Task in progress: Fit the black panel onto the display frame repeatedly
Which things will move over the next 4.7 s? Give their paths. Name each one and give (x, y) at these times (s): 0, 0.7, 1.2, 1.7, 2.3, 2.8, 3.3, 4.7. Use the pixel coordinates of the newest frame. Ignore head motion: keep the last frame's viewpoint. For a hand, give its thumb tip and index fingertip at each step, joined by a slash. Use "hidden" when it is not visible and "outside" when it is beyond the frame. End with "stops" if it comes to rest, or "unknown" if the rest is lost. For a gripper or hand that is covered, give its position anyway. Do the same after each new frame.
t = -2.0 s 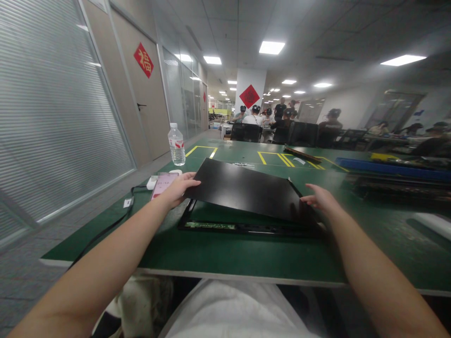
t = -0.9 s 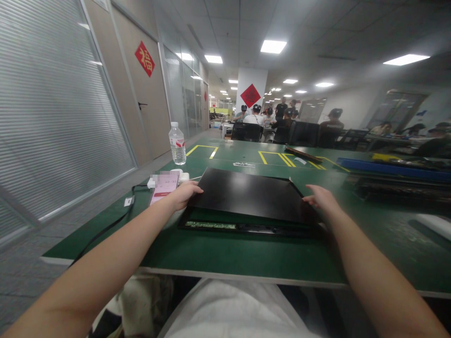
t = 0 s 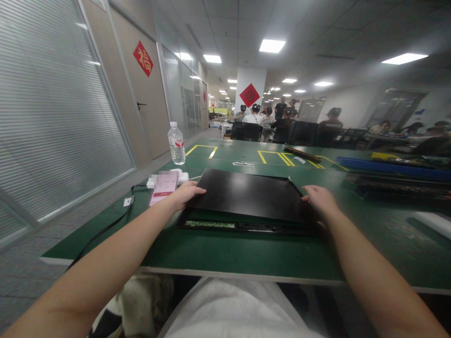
left hand: (208, 193)/(208, 189) (208, 195)/(208, 186) (209, 195)/(209, 187) (209, 196)/(208, 188) (209, 195)/(208, 188) (208, 195)/(208, 188) (209, 193)/(210, 183) (199, 194)/(204, 197)

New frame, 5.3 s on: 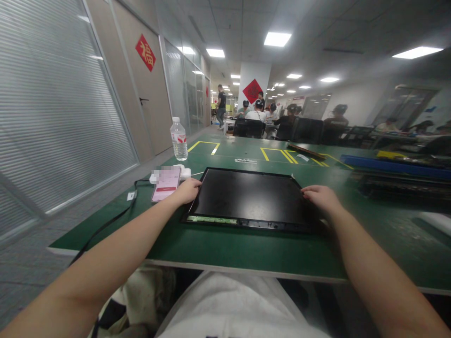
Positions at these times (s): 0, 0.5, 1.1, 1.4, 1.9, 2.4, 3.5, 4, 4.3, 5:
left hand: (199, 191)/(205, 192) (199, 191)/(204, 193) (205, 189)/(203, 189) (207, 198)/(208, 180) (203, 216)/(218, 192) (204, 216)/(220, 195) (197, 194)/(210, 189) (196, 194)/(210, 188) (195, 194)/(209, 189) (197, 190)/(203, 186)

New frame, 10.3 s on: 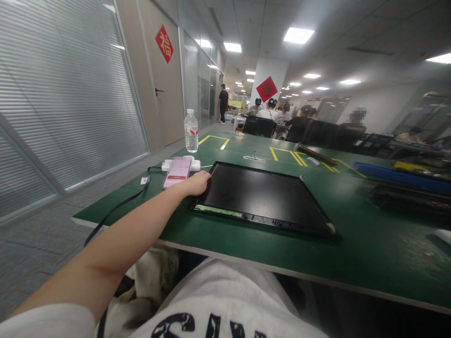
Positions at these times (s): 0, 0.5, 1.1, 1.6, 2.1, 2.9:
left hand: (205, 182)/(211, 179) (206, 182)/(211, 180) (206, 184)/(214, 174) (210, 175)/(211, 165) (215, 172)/(211, 164) (220, 178)/(218, 170)

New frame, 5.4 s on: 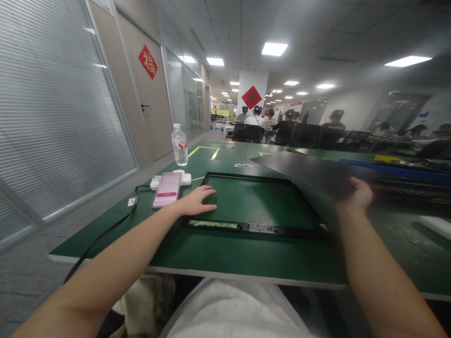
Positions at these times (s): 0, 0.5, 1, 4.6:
thin black panel: (314, 173) (334, 184) (327, 188) (264, 184)
left hand: (217, 208)/(218, 194) (218, 209)/(218, 197) (218, 209)/(218, 198) (206, 184)/(206, 176)
right hand: (348, 179)/(349, 175) (356, 185)/(364, 185) (352, 189)/(361, 188) (322, 181)/(322, 178)

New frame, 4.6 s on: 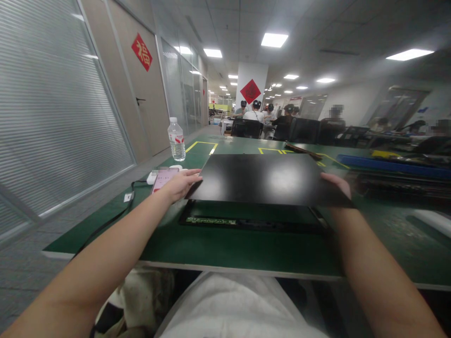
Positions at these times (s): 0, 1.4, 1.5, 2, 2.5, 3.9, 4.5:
thin black panel: (262, 179) (243, 185) (243, 185) (246, 188) (247, 189) stops
left hand: (204, 179)/(203, 172) (200, 176)/(198, 166) (200, 177)/(198, 166) (204, 182)/(202, 172) (206, 186)/(206, 176) (208, 188)/(207, 183) (209, 189)/(208, 185)
right hand: (320, 176)/(320, 173) (306, 188)/(304, 189) (306, 188)/(304, 189) (307, 190)/(306, 191) (306, 191)/(305, 194) (304, 190)/(302, 193) (304, 191)/(301, 192)

